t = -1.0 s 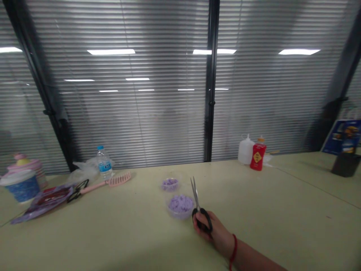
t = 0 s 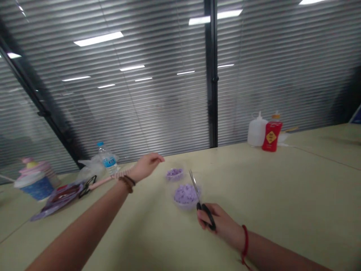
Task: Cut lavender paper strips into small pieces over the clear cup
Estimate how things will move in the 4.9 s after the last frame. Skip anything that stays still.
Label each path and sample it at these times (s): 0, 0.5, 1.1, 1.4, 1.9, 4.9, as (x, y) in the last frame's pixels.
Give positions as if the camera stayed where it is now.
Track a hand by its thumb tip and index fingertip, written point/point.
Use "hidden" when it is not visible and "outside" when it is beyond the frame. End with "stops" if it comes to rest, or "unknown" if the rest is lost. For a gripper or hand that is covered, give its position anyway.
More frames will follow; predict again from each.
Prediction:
black-handled scissors: (200, 202) (203, 199) (206, 196) (206, 195) (205, 195) hidden
left hand: (163, 162)/(165, 160) (177, 171)/(181, 171) (179, 167)/(177, 165) (180, 162)/(176, 167) (175, 175)/(179, 174) (155, 249)/(161, 241)
right hand: (195, 211)/(202, 224) (197, 206)/(205, 220) (201, 202)/(204, 217) stops

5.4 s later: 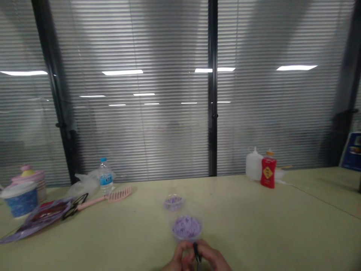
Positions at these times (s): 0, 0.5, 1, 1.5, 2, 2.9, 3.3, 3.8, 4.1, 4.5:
black-handled scissors: hidden (207, 260) (217, 229) (222, 226) (214, 233) (195, 261) (195, 259) (197, 252) (196, 259) (195, 262)
lavender paper strip: hidden (193, 262) (193, 250) (177, 249) (171, 270) (178, 240) (180, 242) (177, 232) (174, 228) (178, 239)

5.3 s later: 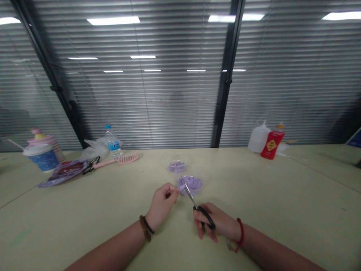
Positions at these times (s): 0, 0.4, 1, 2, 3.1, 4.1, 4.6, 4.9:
right hand: (190, 214)/(198, 226) (190, 213)/(198, 226) (191, 208)/(199, 221) (189, 212)/(199, 227) (189, 212)/(199, 227) (188, 212)/(199, 226) (191, 204)/(200, 218) (188, 214)/(199, 229)

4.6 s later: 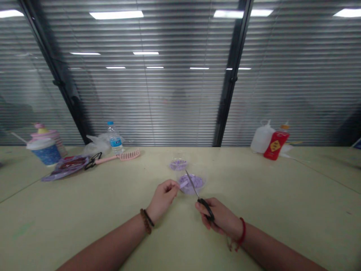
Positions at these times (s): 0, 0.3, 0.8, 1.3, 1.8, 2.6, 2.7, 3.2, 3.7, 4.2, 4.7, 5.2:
black-handled scissors: (199, 198) (196, 206) (196, 205) (198, 197) (196, 203) (198, 197) (198, 200) (196, 207) (197, 200) (196, 205) (196, 204) (198, 199)
right hand: (193, 203)/(202, 217) (191, 212)/(201, 227) (189, 212)/(200, 225) (194, 201)/(202, 216) (191, 208)/(201, 226) (193, 203)/(201, 219) (193, 204)/(200, 221) (189, 214)/(199, 229) (192, 206)/(201, 221) (190, 211)/(199, 225) (189, 210)/(199, 225) (192, 202)/(199, 220)

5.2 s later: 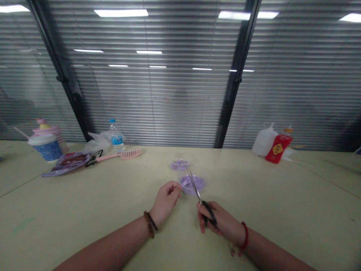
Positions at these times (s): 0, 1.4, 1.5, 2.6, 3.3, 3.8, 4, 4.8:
black-handled scissors: (200, 200) (197, 206) (197, 207) (197, 205) (199, 202) (200, 199) (201, 200) (198, 203)
right hand: (194, 203)/(200, 221) (191, 212)/(202, 228) (191, 213)/(202, 229) (192, 212)/(201, 226) (194, 207)/(201, 225) (195, 203)/(204, 220) (195, 203)/(200, 221) (191, 208)/(199, 223)

